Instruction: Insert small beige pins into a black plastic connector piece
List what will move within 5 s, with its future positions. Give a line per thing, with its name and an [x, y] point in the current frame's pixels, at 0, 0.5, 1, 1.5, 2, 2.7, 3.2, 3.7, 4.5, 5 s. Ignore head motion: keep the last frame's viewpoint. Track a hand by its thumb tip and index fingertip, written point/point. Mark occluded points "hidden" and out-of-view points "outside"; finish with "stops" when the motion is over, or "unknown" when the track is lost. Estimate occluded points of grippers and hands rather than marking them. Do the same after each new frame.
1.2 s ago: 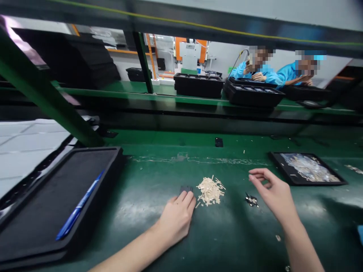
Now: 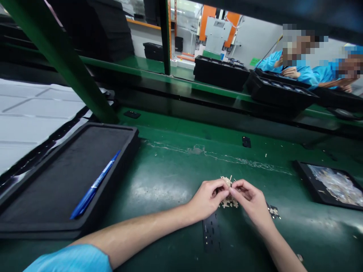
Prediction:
small black strip with beige backing: [230, 189] [230, 186] [231, 189] [233, 193] [230, 190] [230, 192] [228, 188] [227, 191] [237, 185] [228, 196]
left hand: [229, 191]/[230, 197] [228, 189]/[227, 194] [227, 190]/[228, 194] [231, 195]/[232, 189] [227, 190]/[231, 195] [228, 193]/[229, 199] [225, 187]/[227, 192] [223, 191]/[226, 197] [229, 188]/[226, 193] [231, 192]/[225, 199]
right hand: [230, 188]/[231, 191] [232, 188]/[230, 193] [258, 203]/[256, 204] [234, 191]/[235, 197] [234, 194]/[231, 194] [235, 195]/[232, 196] [235, 193]/[231, 191] [231, 195]/[229, 194] [241, 189]/[238, 188] [233, 200]/[229, 199]

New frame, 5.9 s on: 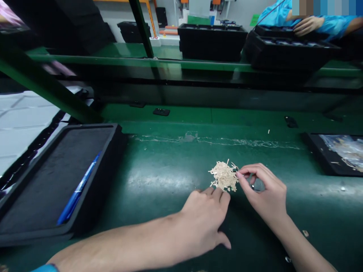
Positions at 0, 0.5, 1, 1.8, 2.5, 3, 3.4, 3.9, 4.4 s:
black plastic plate: [216, 195] [220, 184] [223, 188] stops
small black strip with beige backing: [237, 173] [235, 176] [233, 174] stops
left hand: [226, 243]/[220, 207] [223, 190]/[223, 184] [230, 185]/[218, 183] [230, 187]/[222, 185] [228, 187]/[222, 185] stops
right hand: [241, 174]/[240, 177] [237, 178]/[239, 181] [234, 178]/[236, 183] [231, 178]/[234, 183] [231, 179]/[233, 184] [232, 181]/[233, 186] [230, 179]/[232, 182] stops

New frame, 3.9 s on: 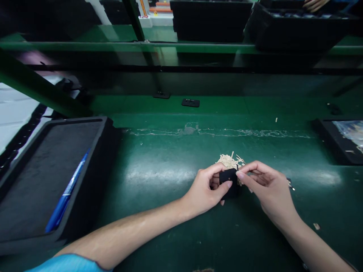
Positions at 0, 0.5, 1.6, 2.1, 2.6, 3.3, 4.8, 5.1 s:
black plastic plate: [229, 183] [230, 183] [238, 184] [230, 176] [232, 177] [237, 130] [289, 92] [289, 92]
small black strip with beige backing: hidden hidden hidden hidden hidden hidden [251, 173] [244, 166]
left hand: [234, 183]/[231, 182] [236, 183]/[231, 182] [240, 186]/[231, 173] [233, 185]/[235, 163] [229, 182]/[238, 165] [234, 129]/[235, 125] [244, 166]/[245, 168] [246, 169]/[244, 176]
right hand: [238, 173]/[239, 176] [238, 172]/[240, 176] [243, 177]/[247, 179] [239, 182]/[242, 183] [239, 183]/[241, 186] [247, 175]/[249, 188] [261, 176]/[258, 181] [246, 168]/[247, 173]

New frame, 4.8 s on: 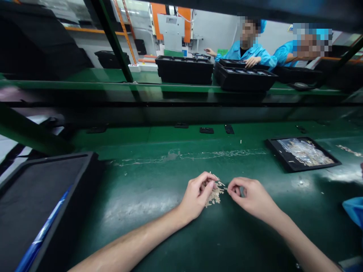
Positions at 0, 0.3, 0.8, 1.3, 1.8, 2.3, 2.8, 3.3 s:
small black strip with beige backing: [225, 188] [217, 183] [217, 182] [219, 183] [215, 179] [215, 182] [221, 179] [214, 182]
left hand: [215, 183]/[218, 184] [218, 186]/[218, 192] [216, 184]/[218, 191] [216, 185]/[217, 194] [214, 181]/[217, 187] [213, 184]/[216, 191] [215, 182]/[216, 190] [213, 180]/[208, 188]
right hand: [232, 190]/[231, 195] [218, 185]/[220, 189] [222, 185]/[218, 186] [224, 181]/[222, 185] [221, 183]/[218, 182] [220, 184]/[217, 187] [225, 179]/[222, 182] [221, 186]/[216, 185]

